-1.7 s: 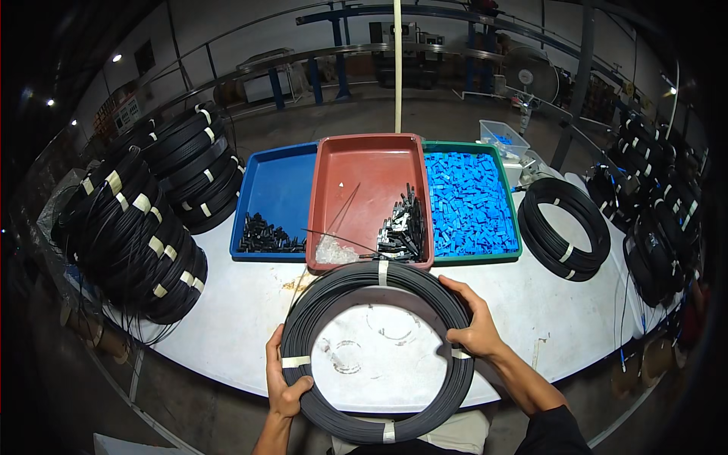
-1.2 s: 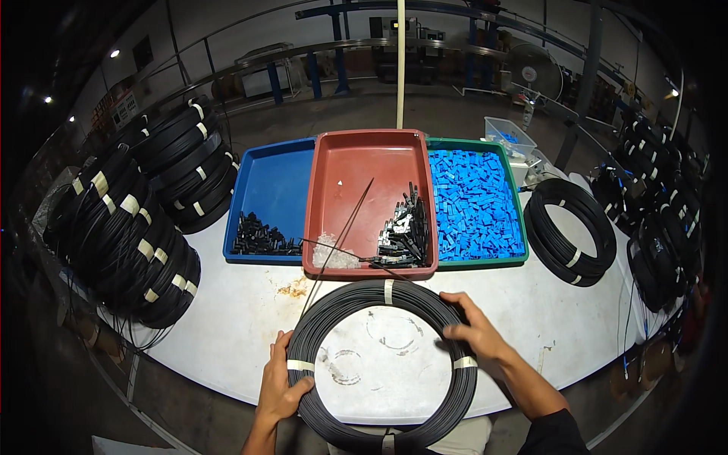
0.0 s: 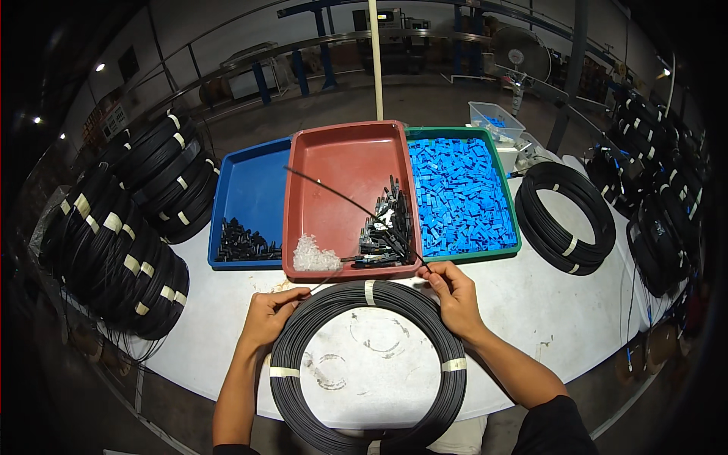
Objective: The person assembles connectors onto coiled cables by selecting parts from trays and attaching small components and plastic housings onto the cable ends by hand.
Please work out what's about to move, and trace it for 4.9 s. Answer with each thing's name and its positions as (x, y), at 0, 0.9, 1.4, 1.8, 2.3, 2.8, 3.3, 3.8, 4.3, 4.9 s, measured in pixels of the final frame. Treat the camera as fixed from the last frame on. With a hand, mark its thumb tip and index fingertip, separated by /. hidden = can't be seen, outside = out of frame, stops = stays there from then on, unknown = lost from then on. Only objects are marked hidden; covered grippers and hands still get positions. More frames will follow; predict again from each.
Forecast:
taped black cable coil: (369, 369) (372, 373) (373, 372) (371, 374) (371, 366) (350, 362) (344, 356) (342, 352) (353, 355) (368, 362)
left hand: (296, 303)/(306, 290) (313, 294)/(328, 283) (320, 296)/(333, 285) (302, 304)/(305, 291) (298, 337)/(292, 301) (302, 366)/(291, 319) (231, 253)/(234, 246) (249, 239)/(249, 229) (257, 238)/(259, 230) (251, 231)/(250, 229)
right hand: (433, 271)/(427, 274) (447, 280)/(443, 284) (446, 282)/(442, 286) (426, 273)/(424, 274) (345, 251)/(349, 251) (309, 258)/(314, 258) (290, 272)/(290, 267) (297, 272)/(298, 267) (310, 274)/(309, 267) (315, 272)/(319, 265)

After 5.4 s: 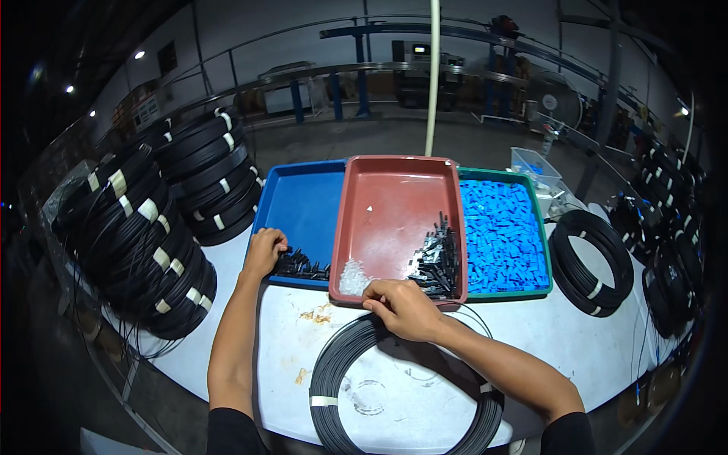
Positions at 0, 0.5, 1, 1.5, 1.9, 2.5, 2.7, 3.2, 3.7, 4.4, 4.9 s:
taped black cable coil: (406, 392) (398, 387) (405, 393) (414, 392) (403, 387) (393, 381) (390, 380) (399, 384) (424, 394) (429, 395) (436, 394)
small black connector boot: hidden (284, 242) (326, 243) (425, 294) (406, 289) hidden hidden hidden hidden hidden hidden
small black connector boot: hidden hidden hidden hidden hidden hidden hidden (284, 247) (377, 277) (426, 293) (438, 310)
left hand: (283, 245)/(282, 244) (283, 246)/(277, 245) (333, 247)/(327, 240) (417, 297)/(413, 288) (371, 286)/(368, 277) (285, 257)/(286, 252) (291, 258)/(289, 251) (289, 253)/(287, 245) (375, 282)/(382, 272) (425, 302)/(422, 274) (433, 317)/(431, 300)
right hand: (367, 302)/(368, 299) (343, 284)/(345, 281) (401, 286)/(405, 287) (444, 299)/(448, 302) (416, 288)/(420, 285) (339, 290)/(347, 290) (337, 297)/(345, 293) (340, 306)/(349, 301) (403, 297)/(410, 293) (459, 299)/(463, 304) (464, 313)/(468, 314)

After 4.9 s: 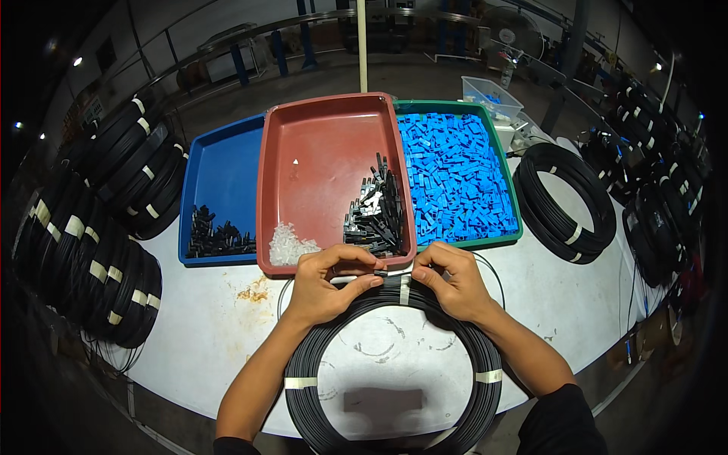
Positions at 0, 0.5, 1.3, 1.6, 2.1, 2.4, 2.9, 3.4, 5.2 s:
left hand: (376, 281)/(369, 262) (375, 280)/(372, 265) (373, 282)/(371, 268) (373, 280)/(371, 269) (375, 283)/(373, 271) (380, 290)/(378, 275) (381, 288)/(379, 279) (384, 291)/(385, 284) (341, 223)/(334, 217)

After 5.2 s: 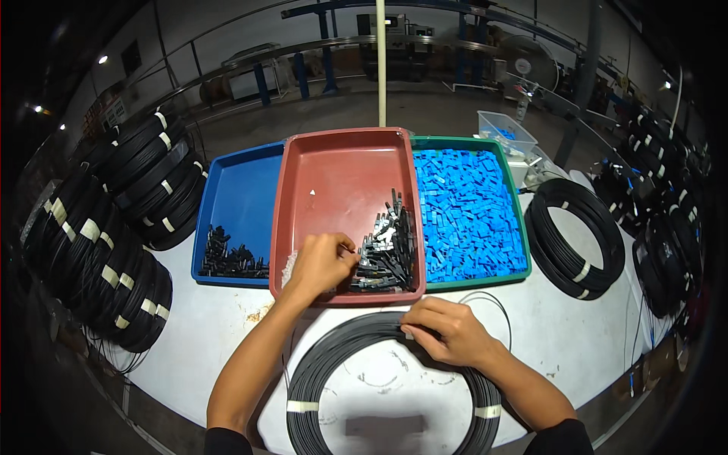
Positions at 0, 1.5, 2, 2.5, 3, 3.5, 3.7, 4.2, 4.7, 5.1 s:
black connector body with metal clip: (356, 253) (352, 290) (371, 311) (373, 318) (376, 323) (378, 327) (380, 330) (383, 332) stops
left hand: (353, 255)/(346, 248) (360, 294)/(364, 286) (377, 322)/(379, 297) (376, 325)/(372, 297) (382, 332)/(376, 293) (384, 338)/(382, 300) (385, 341)/(383, 307) (389, 347)/(386, 311) (388, 337)/(387, 324) (388, 339)/(389, 326)

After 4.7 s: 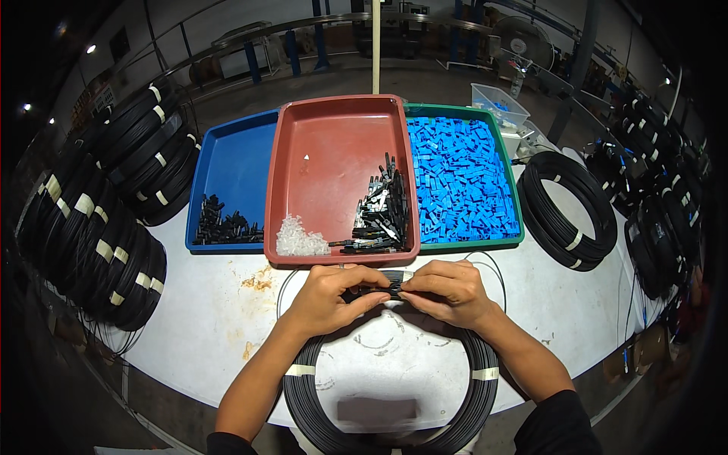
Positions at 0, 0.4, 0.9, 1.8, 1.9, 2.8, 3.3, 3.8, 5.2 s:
left hand: (385, 298)/(383, 284) (385, 299)/(386, 286) (376, 288)/(374, 274) (385, 299)/(385, 285) (382, 296)/(384, 286) (388, 306)/(394, 298) (391, 305)/(392, 296) (386, 308)/(391, 296) (390, 306)/(389, 302)
right hand: (406, 297)/(406, 286) (407, 299)/(400, 285) (416, 284)/(410, 261) (406, 303)/(401, 291) (408, 302)/(403, 292) (398, 301)/(405, 291) (402, 303)/(402, 293) (402, 307)/(405, 300) (405, 309)/(409, 302)

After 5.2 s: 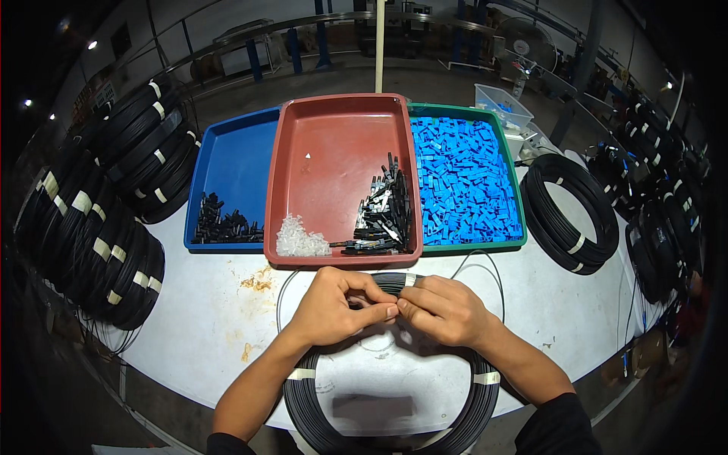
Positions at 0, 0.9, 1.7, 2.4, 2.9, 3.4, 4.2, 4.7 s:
left hand: (391, 309)/(390, 304) (389, 307)/(394, 302) (392, 311)/(393, 304) (388, 310)/(395, 302) (393, 307)/(392, 298) (389, 298)/(390, 291) (383, 297)/(385, 286) (375, 292)/(373, 261)
right hand: (407, 312)/(411, 305) (401, 300)/(407, 294) (408, 310)/(411, 306) (411, 303)/(411, 296) (408, 304)/(405, 294) (407, 299)/(402, 282) (401, 298)/(399, 283) (409, 297)/(395, 279)

